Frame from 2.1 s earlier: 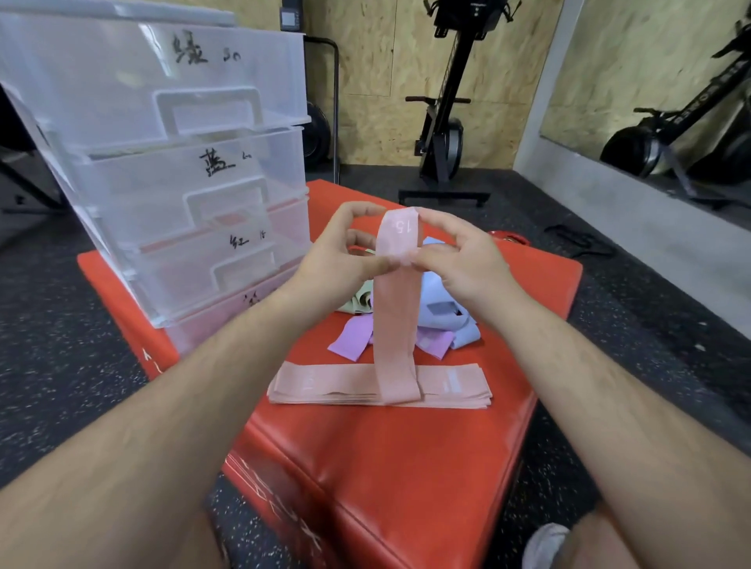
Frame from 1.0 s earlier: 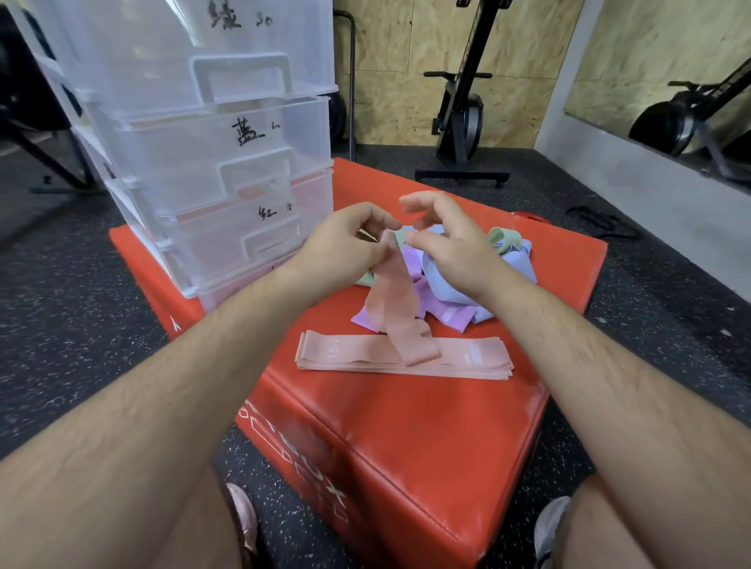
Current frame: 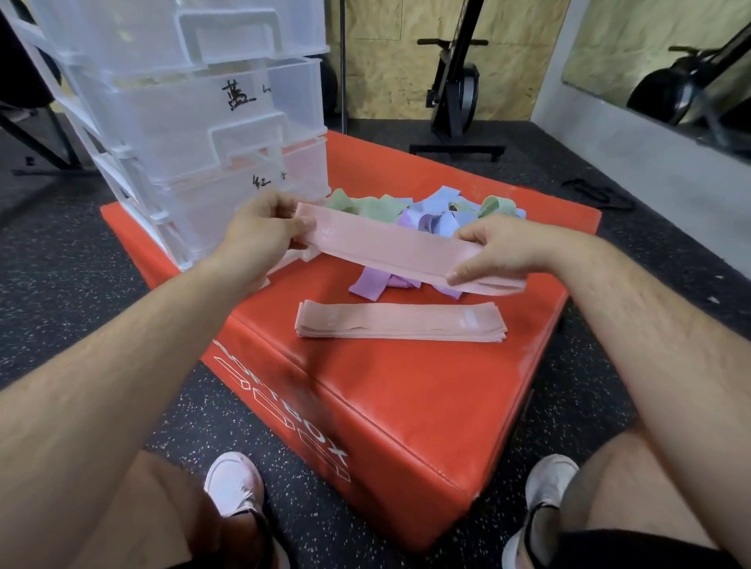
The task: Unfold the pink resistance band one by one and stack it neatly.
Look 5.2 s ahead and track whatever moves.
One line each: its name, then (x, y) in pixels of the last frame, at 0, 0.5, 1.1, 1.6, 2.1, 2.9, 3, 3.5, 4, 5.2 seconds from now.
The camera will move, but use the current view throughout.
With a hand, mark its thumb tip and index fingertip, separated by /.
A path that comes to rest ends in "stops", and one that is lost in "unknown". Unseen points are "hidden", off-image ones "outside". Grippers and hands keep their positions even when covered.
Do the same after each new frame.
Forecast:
pink resistance band: (399, 250) (407, 307) (412, 320) (407, 324) (419, 323) (419, 323) (419, 323) hidden hidden hidden
stack of pink resistance bands: (399, 321) (399, 321) (399, 321) (399, 321) (399, 321) (399, 321) (399, 321) (450, 325) (451, 316) (404, 320)
left hand: (307, 224)/(308, 213) (324, 296)/(319, 289) (353, 334)/(350, 308) (336, 344)/(342, 318) (420, 284)/(412, 253) (450, 273)/(441, 244) (455, 293)/(447, 266) (448, 339)/(447, 319) (464, 275)/(462, 281) (388, 312)/(373, 316)
right hand: (448, 281)/(463, 268) (497, 316)/(486, 290) (482, 347)/(471, 310) (481, 345)/(469, 313) (439, 282)/(433, 265) (448, 261)/(443, 247) (458, 275)/(461, 271) (481, 327)/(492, 325) (475, 299)/(488, 300) (430, 307)/(429, 300)

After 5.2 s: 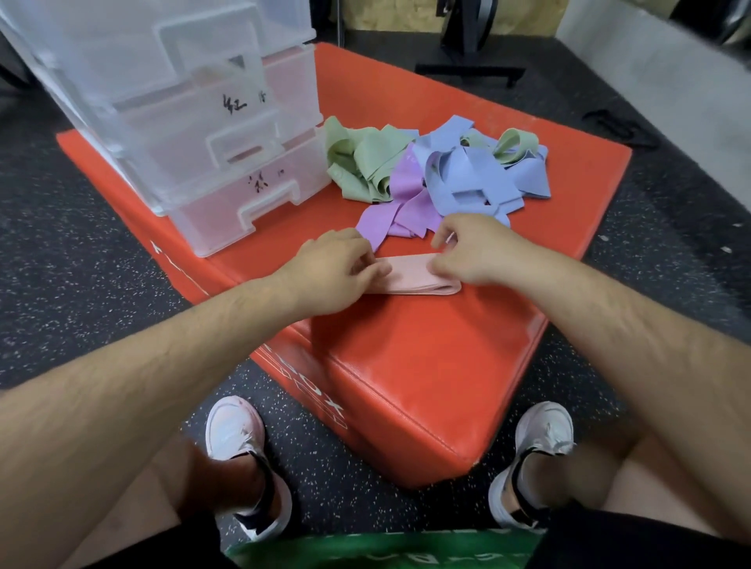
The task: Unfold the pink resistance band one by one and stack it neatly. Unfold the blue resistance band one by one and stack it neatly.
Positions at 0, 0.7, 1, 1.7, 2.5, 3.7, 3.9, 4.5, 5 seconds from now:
stack of pink resistance bands: (405, 275) (379, 248) (338, 236) (272, 233) hidden hidden hidden (262, 248) (262, 248)
blue resistance band: hidden hidden hidden hidden hidden (510, 110) (487, 143) (436, 159) (400, 165)
left hand: (387, 266)/(372, 270) (356, 272)/(365, 240) (327, 263)/(330, 249) (252, 256)/(256, 247) (412, 185)/(415, 170) (522, 73)/(513, 69) (493, 82)/(489, 87) (422, 92)/(429, 84) (373, 129)/(379, 106)
right hand: (435, 262)/(434, 253) (408, 236)/(410, 219) (371, 209)/(368, 181) (296, 230)/(297, 229) (441, 180)/(430, 171) (537, 74)/(547, 38) (517, 102)/(528, 54) (459, 104)/(448, 91) (412, 140)/(394, 112)

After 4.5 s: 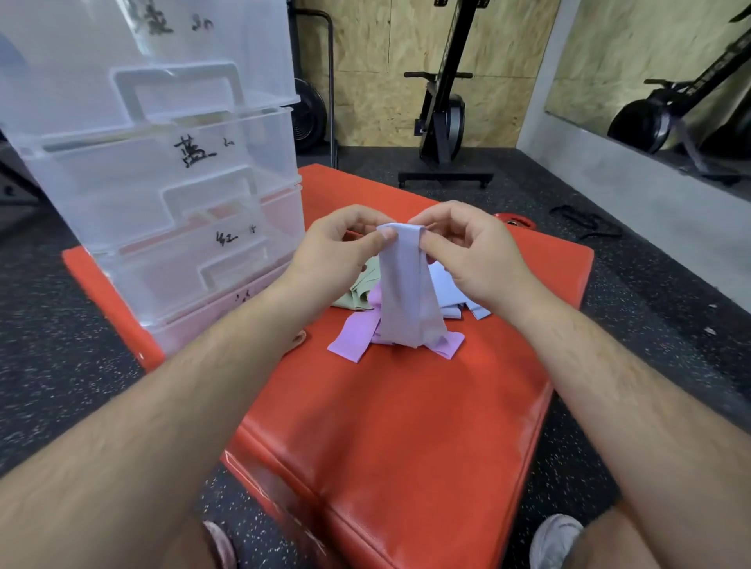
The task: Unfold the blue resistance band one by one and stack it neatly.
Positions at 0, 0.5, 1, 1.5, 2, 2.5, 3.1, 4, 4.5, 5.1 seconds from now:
blue resistance band: (406, 285) (374, 289) (351, 297) (395, 351) (405, 389) stops
blue resistance band: hidden hidden hidden hidden hidden hidden hidden (448, 275) (410, 265) (364, 295)
left hand: (390, 229)/(395, 223) (349, 257)/(353, 240) (301, 250)/(304, 239) (302, 315)/(291, 309) (314, 373)/(308, 369) (308, 381)/(314, 376) (395, 315)/(399, 308) (450, 274)/(445, 264) (391, 255)/(393, 253) (335, 275)/(331, 278)
right hand: (423, 238)/(412, 228) (384, 266)/(366, 245) (360, 312)/(387, 307) (471, 369)/(465, 354) (488, 369)/(490, 372) (492, 393)/(490, 387) (477, 322)/(462, 315) (469, 280)/(447, 283) (412, 277)/(416, 257) (382, 308)/(391, 304)

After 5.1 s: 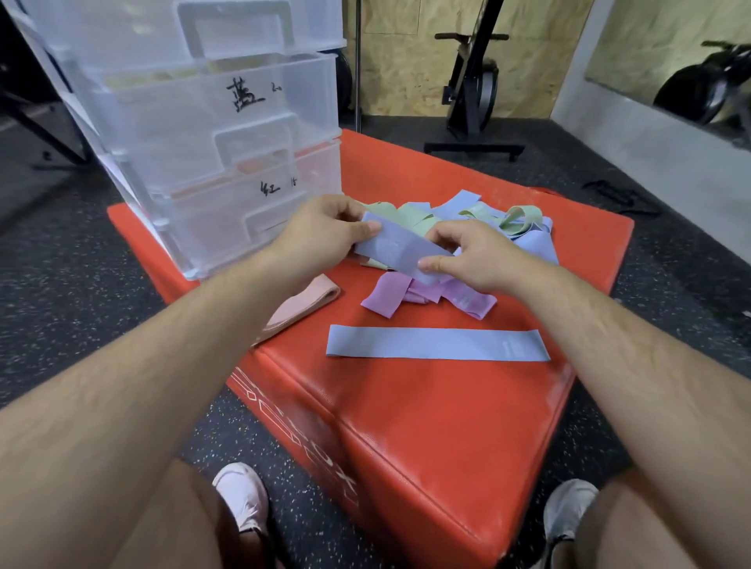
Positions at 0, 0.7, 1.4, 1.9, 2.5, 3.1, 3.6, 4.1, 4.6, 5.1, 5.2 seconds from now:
blue resistance band: (402, 250) (396, 262) (432, 340) (433, 340) (441, 343) stops
blue resistance band: hidden hidden hidden hidden hidden hidden (509, 258) (485, 256) (453, 265) (424, 279) (427, 280)
left hand: (377, 227)/(373, 230) (329, 244)/(321, 248) (345, 324)/(339, 316) (359, 355)/(360, 332) (406, 337)/(398, 316) (496, 281)/(492, 264) (494, 257)/(500, 232) (470, 234)/(465, 237) (415, 233)/(407, 233) (372, 251)/(363, 255) (363, 250)/(354, 254)
right hand: (420, 263)/(429, 260) (481, 270)/(486, 280) (531, 345)/(523, 332) (530, 365)/(513, 335) (490, 333)/(480, 303) (509, 285)/(511, 283) (502, 255)/(495, 250) (485, 248)/(485, 239) (435, 259)/(438, 252) (483, 302)/(486, 295) (499, 301)/(504, 298)

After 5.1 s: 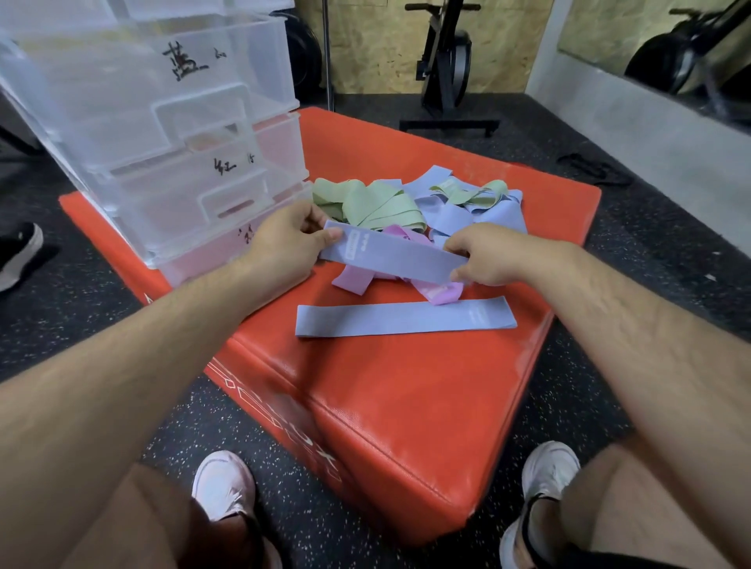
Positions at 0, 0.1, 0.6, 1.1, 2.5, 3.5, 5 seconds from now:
blue resistance band: (393, 255) (396, 256) (413, 262) (405, 313) (409, 320) stops
blue resistance band: hidden hidden (455, 227) (455, 227) (455, 227) (445, 224) (424, 191)
left hand: (337, 228)/(328, 232) (328, 228)/(319, 232) (308, 245)/(297, 249) (314, 299)/(298, 299) (408, 289)/(404, 274) (432, 225)/(437, 215) (426, 170)/(408, 137)
right hand: (452, 274)/(455, 268) (468, 273)/(473, 270) (504, 262)/(501, 247) (497, 302)/(492, 301) (472, 290)/(457, 276) (461, 223)/(444, 224) (423, 158)/(436, 147)

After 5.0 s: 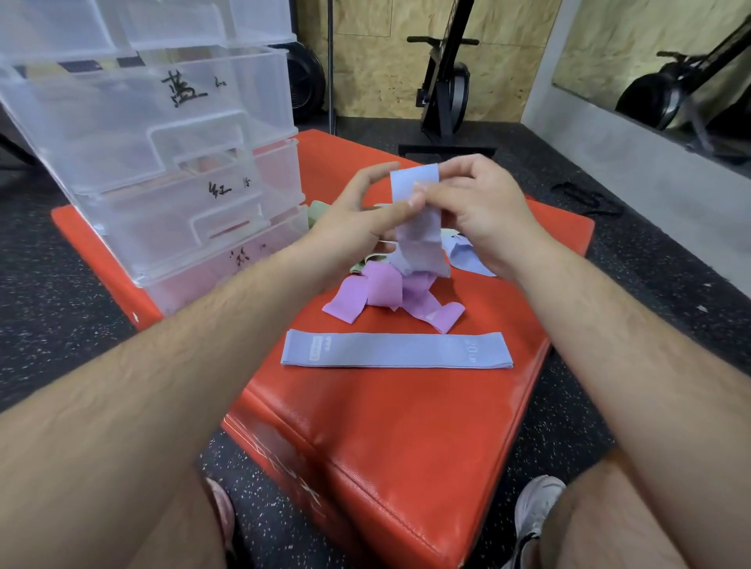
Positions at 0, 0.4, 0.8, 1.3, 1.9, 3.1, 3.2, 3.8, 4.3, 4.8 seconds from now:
blue resistance band: (418, 223) (409, 245) (413, 247) (418, 219) (403, 213) (394, 344) (394, 343) (400, 347) (424, 352) (424, 352)
left hand: (420, 203)/(404, 169) (417, 207)/(411, 199) (414, 207)/(413, 212) (406, 187)/(403, 190) (316, 159)/(315, 160) (300, 338)/(289, 329) (301, 339)/(288, 328) (338, 372)/(336, 336) (475, 284)/(477, 247) (490, 266)/(485, 243)
right hand: (417, 190)/(432, 179) (431, 228)/(429, 197) (421, 231)/(420, 224) (412, 234)/(424, 234) (461, 243)/(500, 259) (492, 350)/(486, 346) (492, 351)/(487, 345) (480, 374)/(474, 346) (486, 276)/(480, 259) (499, 263)/(498, 250)

